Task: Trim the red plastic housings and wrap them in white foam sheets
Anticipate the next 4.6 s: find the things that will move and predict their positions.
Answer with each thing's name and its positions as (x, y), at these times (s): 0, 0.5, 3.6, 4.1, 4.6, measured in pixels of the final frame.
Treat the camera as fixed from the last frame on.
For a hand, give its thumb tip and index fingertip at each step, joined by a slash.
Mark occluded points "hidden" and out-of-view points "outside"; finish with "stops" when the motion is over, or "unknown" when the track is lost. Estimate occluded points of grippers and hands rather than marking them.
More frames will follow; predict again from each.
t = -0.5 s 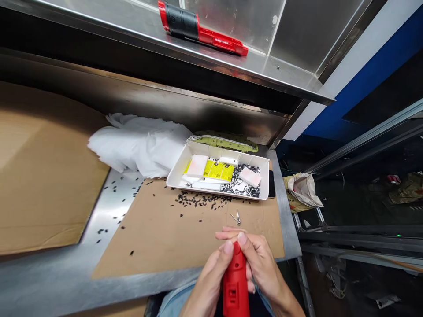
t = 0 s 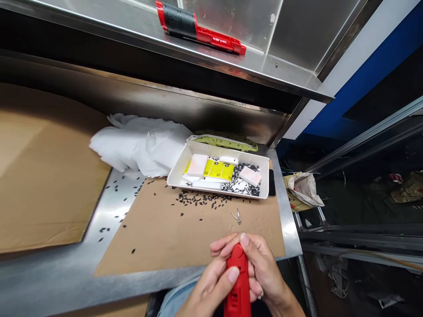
red plastic housing with black grip: (238, 289) (239, 291) (243, 256) (237, 260) (227, 248)
right hand: (243, 233)/(221, 256) (246, 238)/(220, 255) (269, 216)/(236, 226) (258, 220)/(234, 228) (241, 203)/(223, 201)

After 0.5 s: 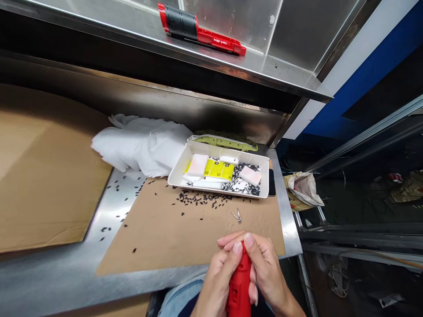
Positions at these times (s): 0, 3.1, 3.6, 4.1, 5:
red plastic housing with black grip: (239, 287) (244, 252) (238, 257) (228, 245) (189, 228)
right hand: (246, 235)/(221, 252) (269, 213)/(236, 223) (258, 217)/(234, 226) (241, 201)/(223, 199) (198, 248)/(196, 240)

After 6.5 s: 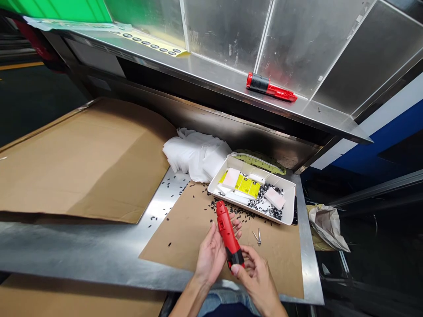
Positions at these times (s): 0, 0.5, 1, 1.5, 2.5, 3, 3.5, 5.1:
red plastic housing with black grip: (229, 236) (230, 237) (231, 239) (241, 232) (239, 232) (236, 235) (234, 238) (217, 252)
small pale pink pad: (274, 198) (274, 198) (274, 198) (274, 198) (274, 198) (271, 194) (271, 192) (245, 234)
left hand: (216, 223)/(229, 212) (220, 223)/(233, 215) (232, 227)/(234, 219) (240, 223)/(241, 220) (241, 220)/(246, 229) unknown
right hand: (231, 267)/(232, 250) (230, 269)/(233, 251) (231, 271)/(234, 250) (252, 247)/(238, 253) (249, 250)/(243, 253) (271, 200)/(273, 188) (272, 200)/(269, 189) (246, 244)/(241, 228)

